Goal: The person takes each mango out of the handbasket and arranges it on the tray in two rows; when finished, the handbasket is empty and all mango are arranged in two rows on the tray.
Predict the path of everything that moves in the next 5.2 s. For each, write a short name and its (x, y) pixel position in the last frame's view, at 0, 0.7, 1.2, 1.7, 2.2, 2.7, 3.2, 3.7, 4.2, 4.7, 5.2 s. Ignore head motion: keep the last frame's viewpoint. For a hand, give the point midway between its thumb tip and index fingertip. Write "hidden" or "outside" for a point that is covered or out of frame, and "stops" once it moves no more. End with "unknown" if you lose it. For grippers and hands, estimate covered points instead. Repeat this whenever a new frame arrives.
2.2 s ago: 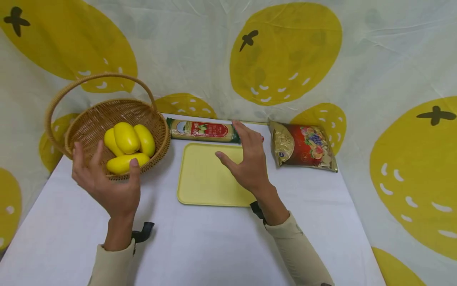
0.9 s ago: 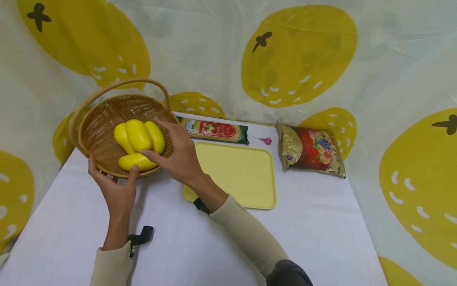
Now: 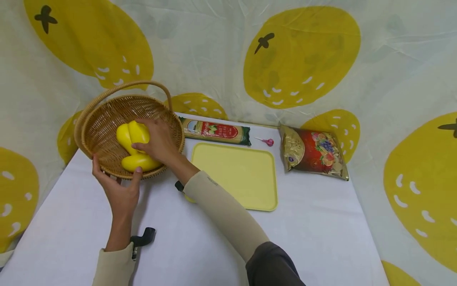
yellow mango: (140, 135) (138, 133) (150, 135) (171, 135) (195, 137) (212, 143) (210, 151) stops
right hand: (137, 132) (137, 132) (151, 134) (174, 134) (201, 136) (218, 142) (215, 149) (216, 148) (212, 141) (187, 135) (156, 141)

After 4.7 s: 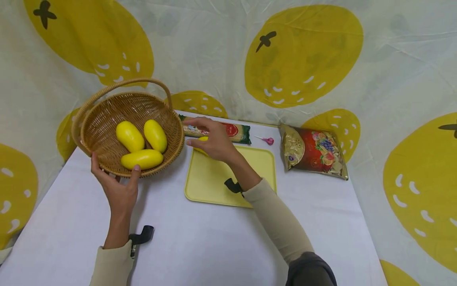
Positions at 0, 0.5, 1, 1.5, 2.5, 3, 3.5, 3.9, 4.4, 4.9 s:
yellow mango: (142, 160) (142, 160) (142, 160) (140, 159) (135, 148) (148, 136) (177, 131) (202, 132) (229, 139) (247, 149)
right hand: (187, 133) (156, 139) (140, 150) (142, 159) (140, 148) (153, 136) (182, 132) (207, 132) (234, 139) (254, 148)

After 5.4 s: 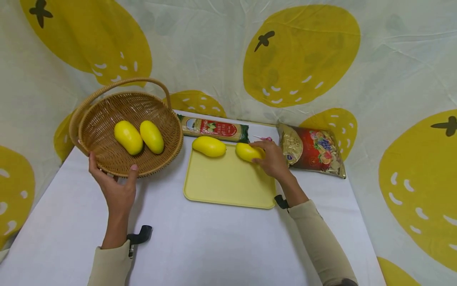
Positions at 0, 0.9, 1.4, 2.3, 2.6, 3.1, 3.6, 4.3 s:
right hand: (256, 152) (228, 137) (190, 133) (146, 131) (144, 131) (147, 131) (147, 130) (152, 129)

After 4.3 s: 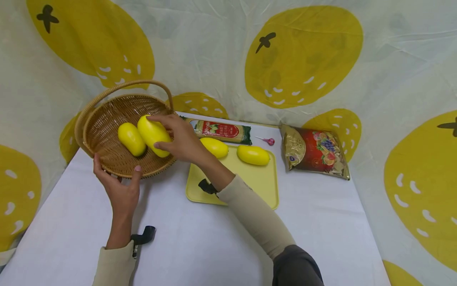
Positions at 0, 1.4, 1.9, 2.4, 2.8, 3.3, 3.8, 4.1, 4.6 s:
yellow mango: (154, 136) (206, 170) (206, 172) (208, 168) stops
right hand: (154, 131) (208, 166) (210, 168) (202, 157) (173, 146) (140, 136) (127, 134) (125, 135) (127, 146)

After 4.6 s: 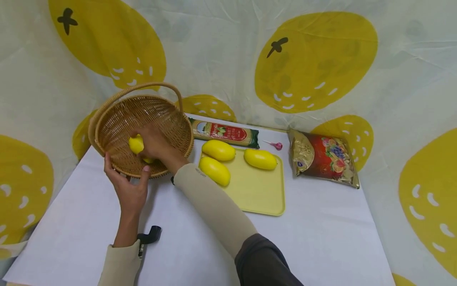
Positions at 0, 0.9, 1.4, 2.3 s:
yellow mango: (139, 147) (145, 145) (158, 138) (202, 148)
right hand: (136, 146) (143, 143) (157, 139) (203, 151)

